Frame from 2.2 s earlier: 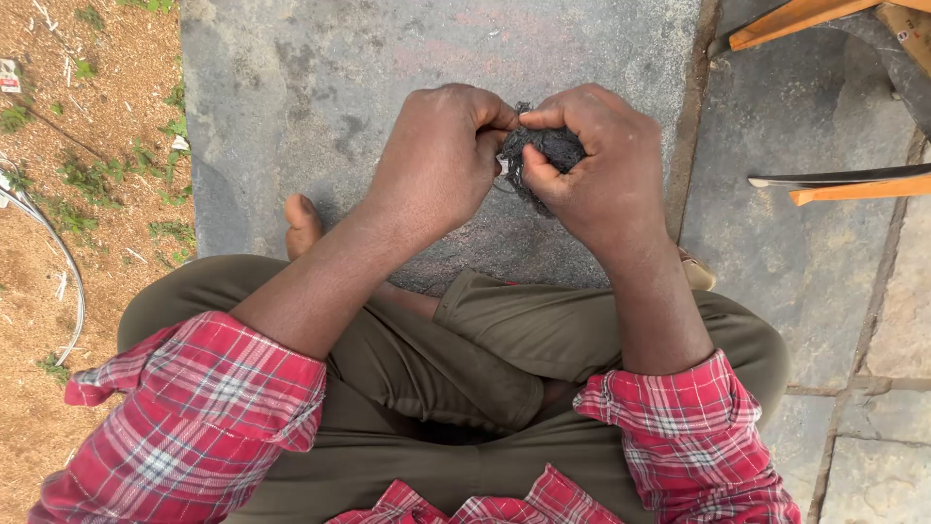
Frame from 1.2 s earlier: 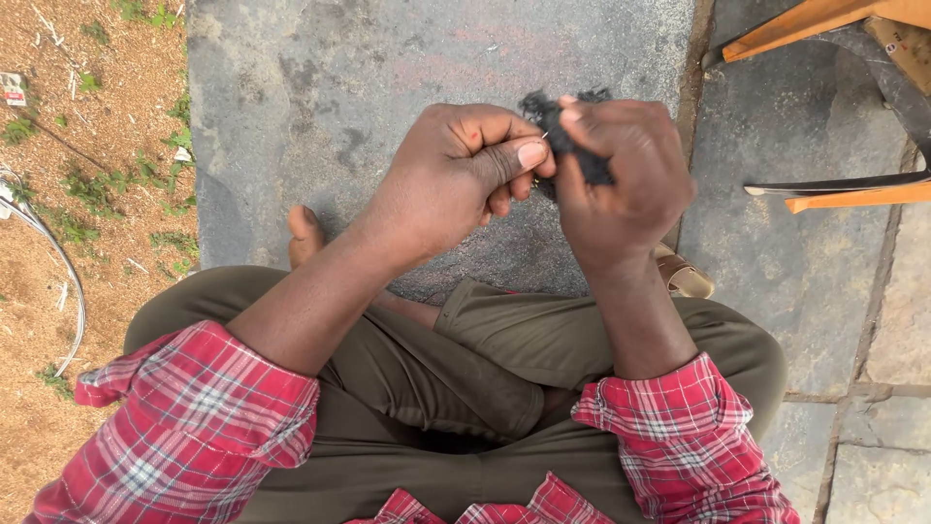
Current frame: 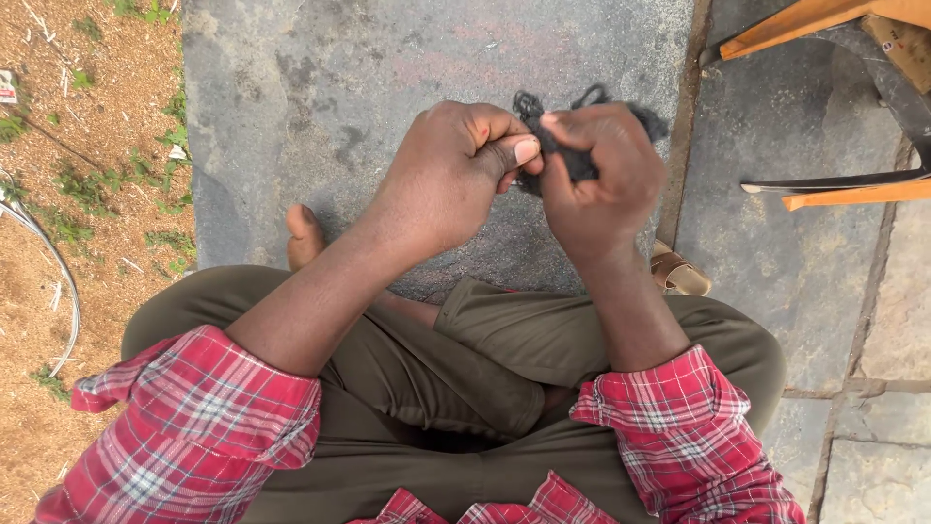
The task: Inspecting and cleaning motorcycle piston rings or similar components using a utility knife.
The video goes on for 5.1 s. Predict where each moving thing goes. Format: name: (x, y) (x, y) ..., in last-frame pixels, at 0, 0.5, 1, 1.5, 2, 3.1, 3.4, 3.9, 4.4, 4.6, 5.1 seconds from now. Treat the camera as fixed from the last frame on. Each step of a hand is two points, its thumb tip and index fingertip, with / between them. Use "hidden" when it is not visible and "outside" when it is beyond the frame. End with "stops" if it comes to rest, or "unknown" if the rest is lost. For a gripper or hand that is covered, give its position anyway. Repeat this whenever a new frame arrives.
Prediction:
dark grey cotton waste rag: (570, 146) (518, 184) (497, 198) (537, 136) (601, 114) (534, 154) (507, 188) (496, 192) (532, 139) (528, 147) (498, 184)
thin metal piston ring: (532, 148) (531, 128) (513, 128) (511, 130) (517, 145) (528, 111) (522, 121) (522, 121) (516, 120) (524, 110) (520, 111)
left hand: (529, 141)/(524, 171) (527, 130)/(526, 155) (508, 128)/(510, 160) (509, 130)/(508, 163) (518, 136)/(520, 170) (513, 119)/(519, 145) (517, 129)/(520, 153) (516, 128)/(517, 156) (512, 117)/(514, 149) stops
right hand: (533, 135)/(542, 141) (533, 131)/(543, 129) (519, 137)/(524, 132) (525, 122)/(547, 116) (528, 136)/(537, 139) (520, 117)/(531, 115) (518, 129)/(534, 125) (516, 132)/(527, 123) (541, 105)/(553, 98) (543, 118)/(551, 108) (506, 127)/(517, 122)

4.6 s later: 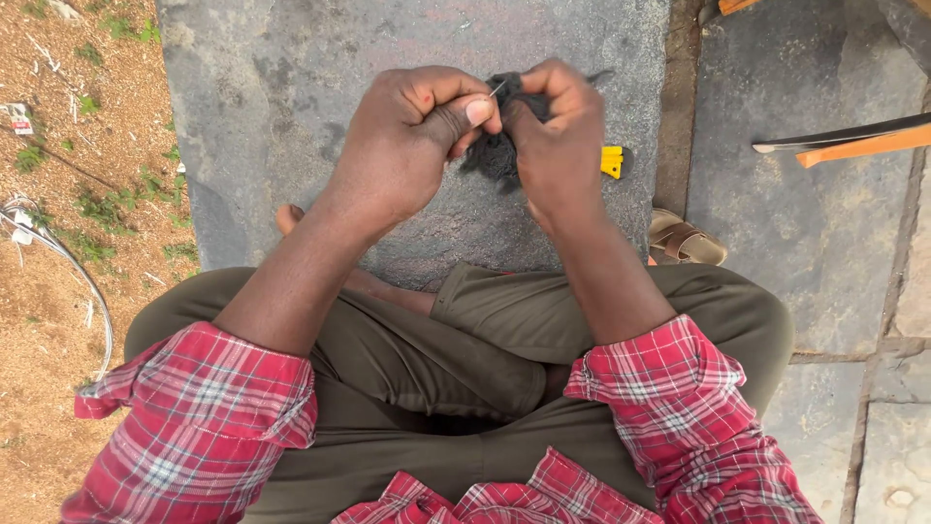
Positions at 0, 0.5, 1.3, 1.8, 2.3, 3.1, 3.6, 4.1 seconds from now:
dark grey cotton waste rag: (506, 134) (483, 173) (520, 147) (550, 123) (742, 89) (510, 159) (564, 119) (541, 123)
thin metal piston ring: (495, 96) (490, 97) (501, 100) (488, 110) (525, 111) (524, 78) (526, 107) (528, 111)
left hand: (488, 100)/(493, 131) (483, 104)/(488, 133) (487, 111)/(488, 97) (472, 100)/(474, 111) (497, 125)/(497, 130) (487, 101)/(498, 91) (521, 113)/(504, 132) (512, 127)/(523, 132)
right hand: (519, 103)/(525, 93) (486, 116)/(496, 111) (516, 108)/(523, 109) (550, 100)/(555, 87) (807, 40)/(779, 40) (545, 112)/(534, 81) (529, 94)/(552, 94) (537, 87)/(543, 99)

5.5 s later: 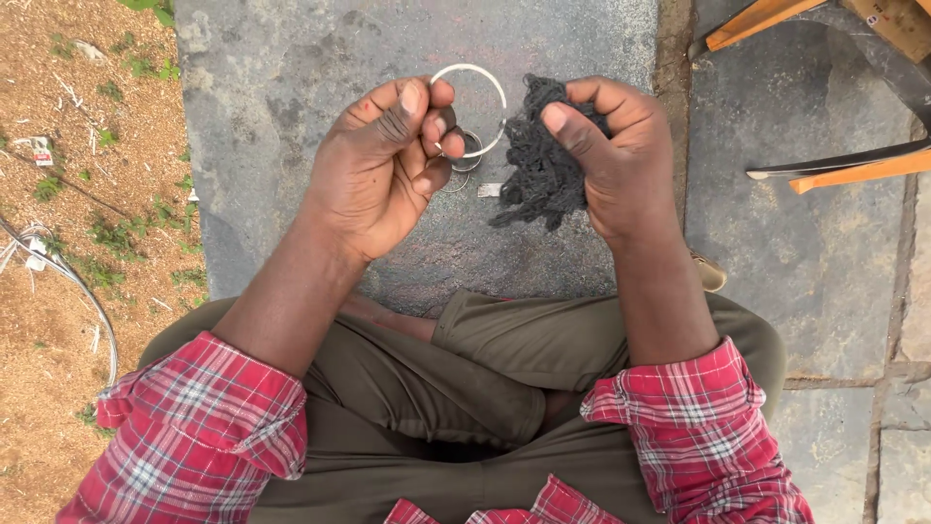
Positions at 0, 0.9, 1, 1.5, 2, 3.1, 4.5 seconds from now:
dark grey cotton waste rag: (545, 160) (466, 151) (435, 191) (446, 182) (454, 169) (444, 181) (482, 162)
thin metal piston ring: (467, 111) (438, 59) (449, 75) (511, 113) (480, 127) (468, 141) (495, 174)
left hand: (405, 93)/(437, 102) (428, 96)/(444, 89) (444, 110)/(456, 101) (431, 95)/(442, 85) (474, 139)/(476, 129) (461, 130)/(467, 144) (460, 147)/(459, 131)
right hand: (546, 113)/(547, 106) (520, 123)/(476, 102) (452, 185)/(423, 121) (538, 122)/(513, 132) (502, 144)/(482, 145) (486, 155)/(482, 176) (515, 130)/(526, 168)

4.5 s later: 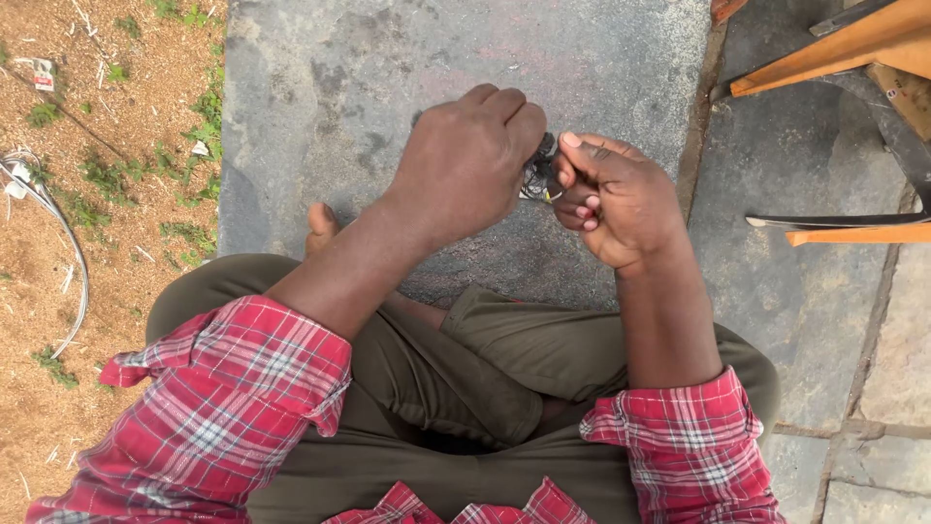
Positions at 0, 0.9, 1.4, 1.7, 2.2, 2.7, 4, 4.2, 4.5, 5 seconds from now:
dark grey cotton waste rag: (538, 160) (509, 191) (540, 125) (527, 125) (497, 173) (497, 154) (516, 156) (505, 162) (518, 130) (506, 198)
thin metal piston ring: (544, 175) (533, 122) (569, 142) (540, 147) (548, 150) (577, 154) (542, 144) (535, 139) (552, 166) (614, 151)
left hand: (518, 142)/(523, 126) (526, 121)/(526, 126) (558, 129)/(540, 119) (523, 132)/(525, 105) (538, 142)/(517, 139) (533, 135)/(532, 120) (548, 122)/(543, 125) (541, 119)/(536, 120) (542, 145)/(528, 138) (502, 218)/(533, 218)
right hand: (572, 135)/(575, 174) (541, 151)/(535, 154) (601, 134)/(582, 165) (560, 153)/(546, 185) (570, 143)/(565, 181) (597, 141)/(611, 191) (561, 149)/(556, 185) (557, 160)/(551, 183) (572, 142)/(580, 198) (665, 165)/(632, 207)

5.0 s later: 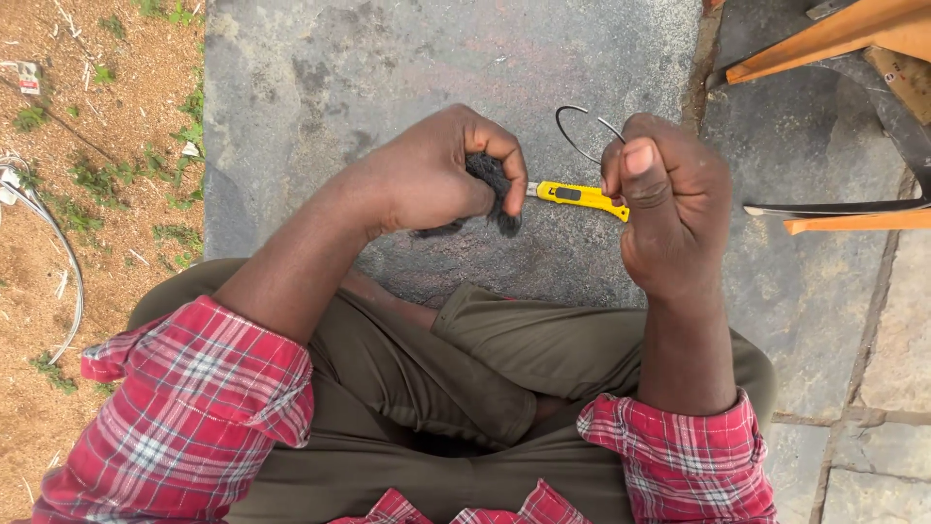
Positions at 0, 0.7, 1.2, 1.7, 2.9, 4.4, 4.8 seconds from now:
dark grey cotton waste rag: (484, 189) (467, 214) (470, 232) (319, 61) hidden (453, 161) (436, 220)
thin metal piston ring: (591, 137) (584, 157) (578, 120) (575, 101) hidden (576, 104) (576, 104)
thin metal piston ring: hidden hidden hidden (437, 154) hidden (530, 96) (493, 53)
small round metal piston: hidden hidden hidden (455, 133) (523, 90) (525, 101) (525, 101)
left hand: (481, 210)/(513, 210) (537, 156)/(539, 179) (550, 158)/(547, 200) (377, 54)/(365, 56) (492, 119)/(441, 125) (500, 124)/(501, 118) (469, 84)/(462, 74)
right hand: (644, 150)/(613, 196) (609, 183)/(647, 116) (647, 124)/(648, 137) (568, 111)/(576, 107) (521, 114)/(558, 67) (567, 125)/(553, 128) (463, 197)/(457, 197)

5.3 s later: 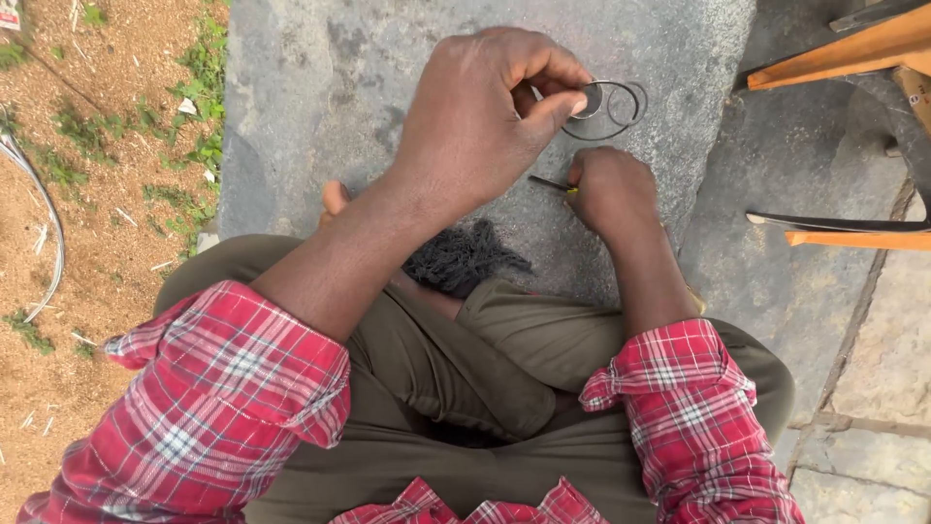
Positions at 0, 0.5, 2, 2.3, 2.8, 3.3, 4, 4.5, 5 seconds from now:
thin metal piston ring: (599, 111) (613, 104) (573, 149) (576, 149) (577, 148) (575, 143) (567, 151) (562, 154) (552, 163)
yellow utility knife: (576, 192) (641, 196) (626, 200) (619, 202) (626, 200) (634, 197) (643, 197) (640, 203) (639, 213)
left hand: (586, 94)/(576, 80) (594, 101)/(592, 100) (641, 138)/(578, 151) (641, 140)/(581, 153) (634, 135)/(580, 146) (622, 122)/(591, 131) (621, 130)/(588, 133) (619, 141)/(577, 144) (616, 149)/(574, 156)
right hand: (571, 196)/(577, 176) (642, 147)/(630, 133) (590, 170)/(604, 158) (581, 174)/(593, 168) (582, 174)/(595, 165) (586, 171)/(600, 159) (585, 171)/(601, 159) (577, 179)/(590, 164) (577, 187)/(585, 164)

